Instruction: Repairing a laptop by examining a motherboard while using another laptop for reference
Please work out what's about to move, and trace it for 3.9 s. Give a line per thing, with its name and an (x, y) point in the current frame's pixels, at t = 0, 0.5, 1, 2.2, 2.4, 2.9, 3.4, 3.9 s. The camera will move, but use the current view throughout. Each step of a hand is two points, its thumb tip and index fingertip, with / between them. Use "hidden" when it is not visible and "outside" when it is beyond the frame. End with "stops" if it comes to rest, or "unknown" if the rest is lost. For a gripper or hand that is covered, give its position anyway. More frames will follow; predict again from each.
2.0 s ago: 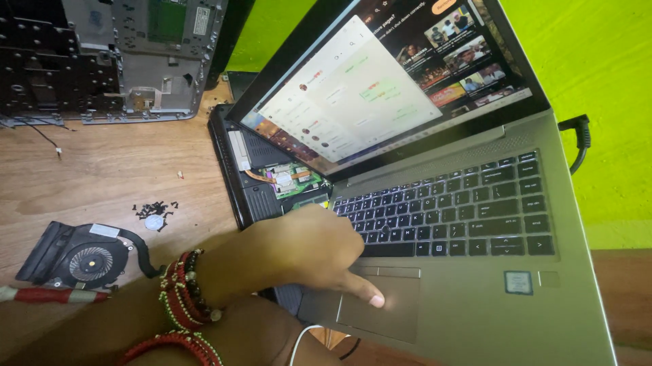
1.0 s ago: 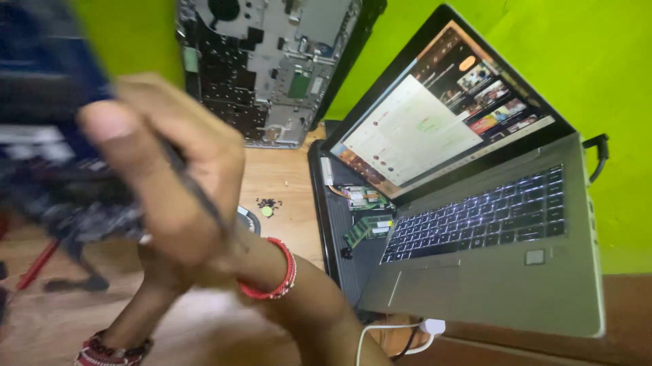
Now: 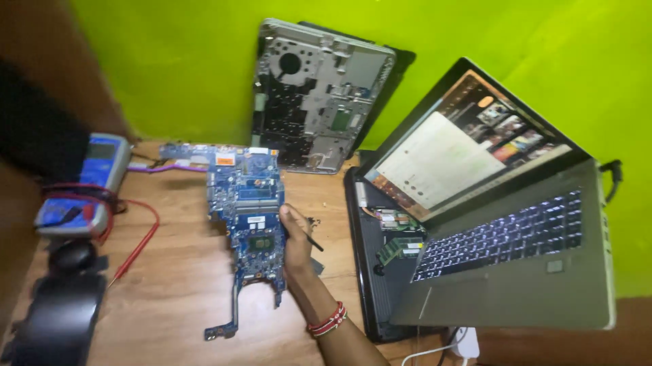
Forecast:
blue laptop motherboard: (251, 213) (259, 203) (248, 205) (256, 211) stops
right hand: (281, 207)/(268, 213) (285, 203)/(286, 217) (277, 201)/(275, 214) (284, 207)/(275, 213) (283, 207)/(273, 210) (283, 209)/(277, 216) stops

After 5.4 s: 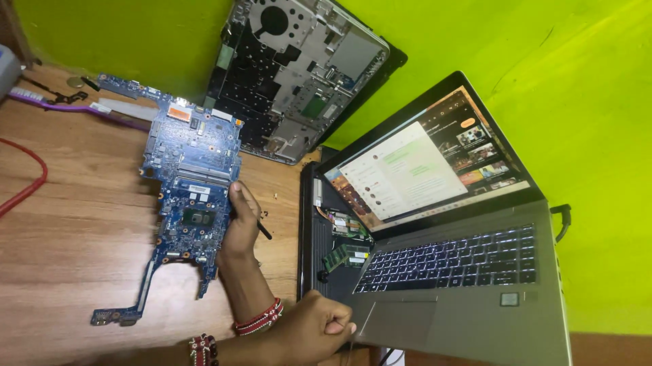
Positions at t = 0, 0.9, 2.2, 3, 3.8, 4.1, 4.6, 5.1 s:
right hand: (233, 184)/(232, 201) (231, 185)/(226, 196) (231, 184)/(223, 191) (231, 183)/(223, 195) (230, 184)/(222, 188) stops

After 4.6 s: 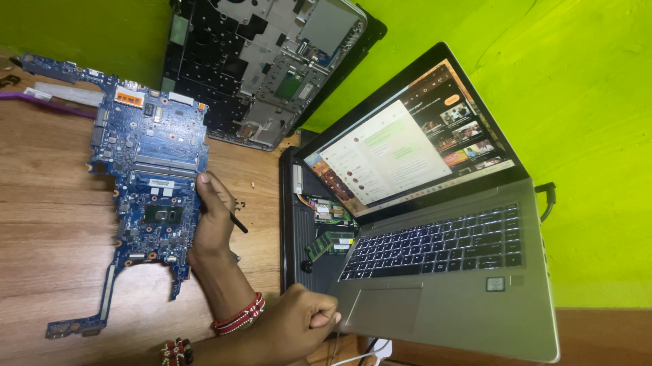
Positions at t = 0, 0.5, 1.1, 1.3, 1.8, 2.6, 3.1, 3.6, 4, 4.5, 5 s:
left hand: (336, 316)/(305, 322) (336, 316)/(306, 324) (337, 317)/(305, 324) (335, 317)/(305, 324) (337, 316)/(305, 324) (337, 318)/(306, 324) (336, 318)/(306, 324) (337, 317)/(306, 324) (337, 318)/(306, 324) (337, 313)/(306, 319) (345, 315)/(361, 303)

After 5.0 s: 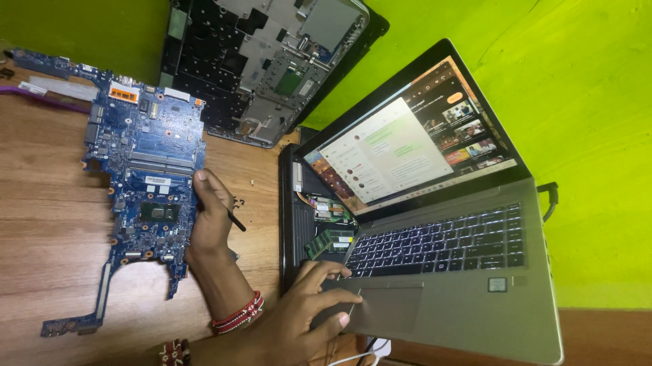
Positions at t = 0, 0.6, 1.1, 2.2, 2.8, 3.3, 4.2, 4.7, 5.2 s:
left hand: (346, 315)/(361, 302) (347, 328)/(369, 312) (344, 320)/(357, 293) (400, 243)/(414, 227) (386, 239)/(411, 229) (374, 248)/(395, 236) (373, 251)/(373, 242) (385, 272)/(376, 231) (385, 251)/(399, 239)
right hand: (196, 173)/(191, 184) (196, 171)/(195, 187) (195, 172)/(190, 187) (190, 180)/(185, 187) (187, 176)/(182, 195) (189, 177)/(179, 185) (191, 175)/(183, 178) (190, 180)/(186, 183) (194, 177)/(183, 185)

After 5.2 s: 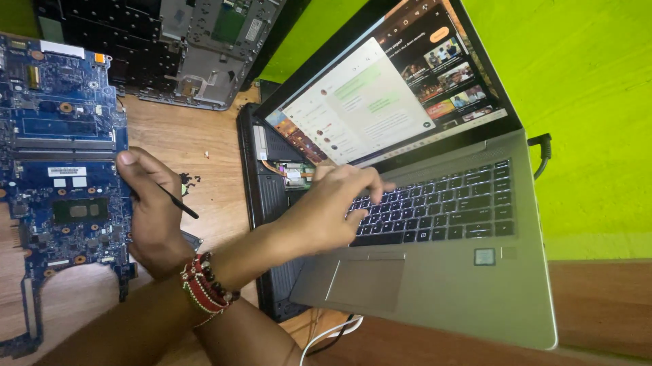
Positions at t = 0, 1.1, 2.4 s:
blue laptop motherboard: (59, 161) (59, 159) (43, 159)
left hand: (357, 218)/(371, 204) (349, 220)/(376, 210) (281, 157)/(281, 166)

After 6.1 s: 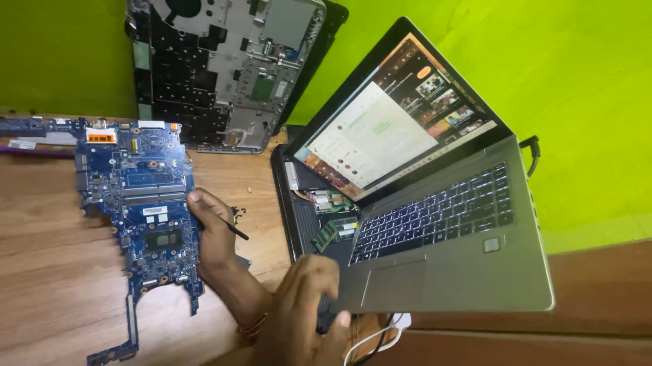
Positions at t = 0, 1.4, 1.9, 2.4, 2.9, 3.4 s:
left hand: (346, 308)/(336, 292) (365, 341)/(370, 300) (365, 342)/(368, 300) stops

